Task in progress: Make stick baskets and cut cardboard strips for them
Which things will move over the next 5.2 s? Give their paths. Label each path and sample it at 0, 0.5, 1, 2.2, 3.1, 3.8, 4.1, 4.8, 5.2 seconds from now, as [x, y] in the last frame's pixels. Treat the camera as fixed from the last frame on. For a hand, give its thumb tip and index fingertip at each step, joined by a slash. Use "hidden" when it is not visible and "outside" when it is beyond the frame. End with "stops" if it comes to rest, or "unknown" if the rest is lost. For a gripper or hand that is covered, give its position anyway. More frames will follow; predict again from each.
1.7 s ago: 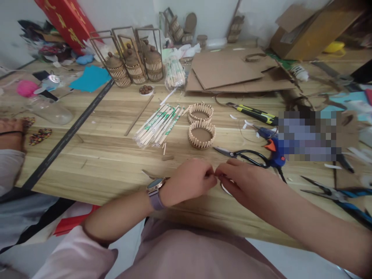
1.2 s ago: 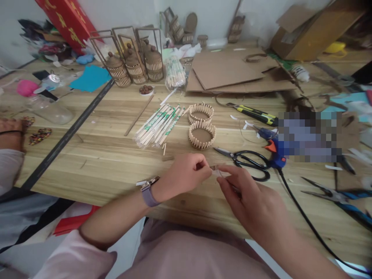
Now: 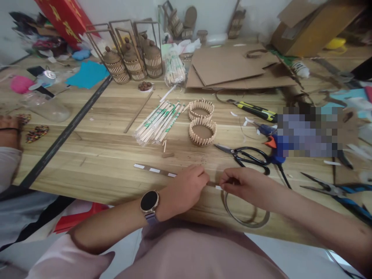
cardboard strip with white tape patches: [174, 175] [173, 175] [174, 176] [170, 176] [166, 179] [164, 179] [161, 179] [146, 194] [148, 185]
thin roll of white tape: [246, 205] [238, 206] [236, 207] [248, 200] [245, 185] [243, 176] [244, 171] [243, 173] [241, 187]
left hand: [202, 182]/[203, 188] [202, 181]/[205, 187] [205, 188]/[203, 191] [213, 183]/[208, 182] [216, 186]/[211, 192] [216, 175]/[213, 188] [213, 174]/[213, 190] [212, 176]/[211, 192] [216, 184]/[211, 200]
right hand: [224, 184]/[224, 191] [218, 181]/[216, 188] [217, 180]/[216, 188] [225, 181]/[229, 189] [232, 181]/[227, 186] [229, 179]/[228, 184] [233, 183]/[223, 185] [233, 190]/[219, 188] [228, 184]/[224, 192]

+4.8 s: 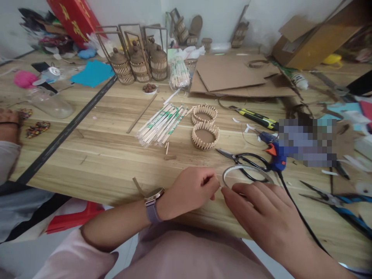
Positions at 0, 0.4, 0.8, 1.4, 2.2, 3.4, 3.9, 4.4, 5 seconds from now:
cardboard strip with white tape patches: [148, 195] [151, 187] [162, 184] [175, 179] [189, 158] [189, 154] [185, 159] [189, 163] [216, 157]
thin roll of white tape: [247, 178] [245, 192] [246, 192] [250, 195] [270, 192] [251, 157] [251, 138] stops
left hand: [215, 180]/[214, 196] [218, 189]/[213, 204] [223, 200]/[216, 201] [218, 193]/[212, 199] [226, 184]/[222, 192] [227, 185]/[224, 190] [220, 183]/[231, 169] [230, 191]/[233, 166] [216, 179]/[227, 168]
right hand: [236, 195]/[222, 192] [231, 189]/[227, 197] [232, 189]/[230, 196] [234, 194]/[228, 199] [247, 194]/[256, 180] [244, 164]/[239, 166] unknown

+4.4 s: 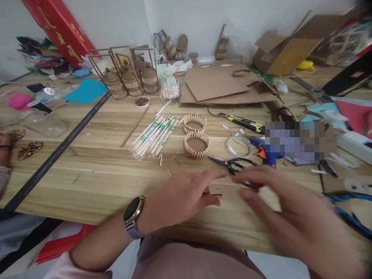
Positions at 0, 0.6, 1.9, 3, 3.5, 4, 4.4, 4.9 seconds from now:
cardboard strip with white tape patches: [180, 174] [206, 166] [189, 140] [187, 141] [186, 142] [187, 144] [200, 151] [197, 161]
black scissors: [235, 165] [235, 165] [245, 179] [218, 187] [218, 188] [225, 179] [235, 172] [229, 180]
left hand: [221, 200]/[223, 174] [204, 190]/[213, 179] [200, 161]/[198, 142] [200, 161]/[197, 141] [200, 163]/[196, 143] [202, 164]/[198, 143] [208, 174]/[211, 152] [197, 158]/[194, 146]

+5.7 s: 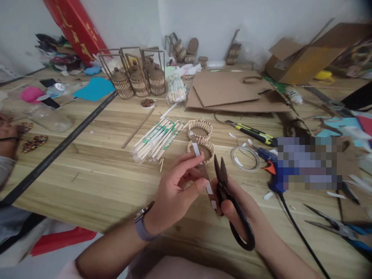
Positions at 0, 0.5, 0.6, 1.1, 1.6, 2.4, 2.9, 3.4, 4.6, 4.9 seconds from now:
cardboard strip with white tape patches: [204, 172] [209, 177] [209, 179] [206, 179] [200, 177] [200, 178] [200, 179] [201, 181] [207, 183] [200, 186]
black scissors: [228, 199] [233, 203] [234, 204] [231, 205] [223, 208] [221, 211] [220, 211] [219, 210] [223, 211] [219, 214]
left hand: [207, 180]/[207, 158] [210, 187]/[210, 161] [209, 183]/[201, 153] [211, 173]/[203, 179] [203, 165]/[194, 177] [202, 168]/[194, 181] [202, 167]/[194, 181] [204, 170]/[196, 183] [207, 174]/[200, 186] [199, 164]/[189, 180]
right hand: [222, 203]/[211, 192] [211, 197]/[215, 201] [211, 198]/[216, 203] [209, 196]/[215, 202] [225, 227]/[203, 205] [224, 230]/[204, 209] [218, 223]/[202, 211] [222, 226]/[207, 212] [227, 224]/[203, 212] [222, 230]/[210, 220]

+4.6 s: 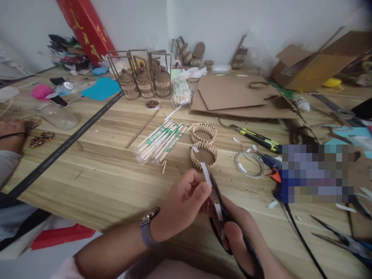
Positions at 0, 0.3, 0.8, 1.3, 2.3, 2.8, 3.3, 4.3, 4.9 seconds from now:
cardboard strip with white tape patches: [210, 188] [204, 190] [204, 190] [205, 188] [212, 197] [213, 197] [210, 197] [206, 194] [207, 193]
left hand: [212, 179]/[204, 191] [203, 169]/[192, 184] [204, 170]/[194, 185] [205, 176]/[196, 189] [209, 182]/[201, 194] [208, 180]/[201, 194] [207, 182]/[200, 195] [200, 173]/[195, 188] [203, 177]/[198, 191]
right hand: [231, 232]/[205, 218] [226, 238]/[212, 226] [228, 238]/[211, 226] [234, 236]/[209, 224] [235, 233]/[212, 222] [236, 234]/[215, 226] [232, 236]/[210, 222] [227, 239]/[212, 227] [227, 240]/[211, 227]

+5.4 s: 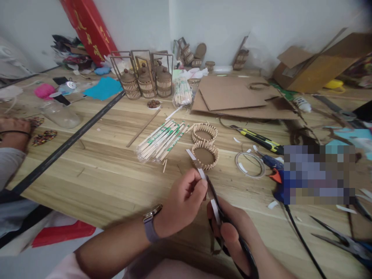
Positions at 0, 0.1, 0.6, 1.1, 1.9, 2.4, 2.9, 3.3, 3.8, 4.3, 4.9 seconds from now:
cardboard strip with white tape patches: [211, 195] [213, 199] [206, 192] [206, 200] [216, 206] [215, 207] [216, 209] [218, 211] [220, 215] [216, 217] [217, 218]
left hand: [206, 180]/[201, 194] [207, 182]/[202, 194] [205, 179]/[202, 194] [203, 176]/[197, 188] [208, 182]/[203, 194] [203, 177]/[199, 194] [205, 177]/[199, 190] [207, 180]/[201, 193] [210, 183]/[204, 196] [201, 171]/[195, 185] [204, 176]/[198, 188]
right hand: [231, 235]/[211, 223] [233, 234]/[210, 220] [229, 235]/[211, 224] [226, 229]/[209, 223] [227, 223]/[210, 220] [226, 229]/[211, 224] [225, 227]/[210, 222] [225, 225]/[210, 220] [227, 221]/[211, 218] [223, 225]/[212, 224] [225, 227]/[212, 224]

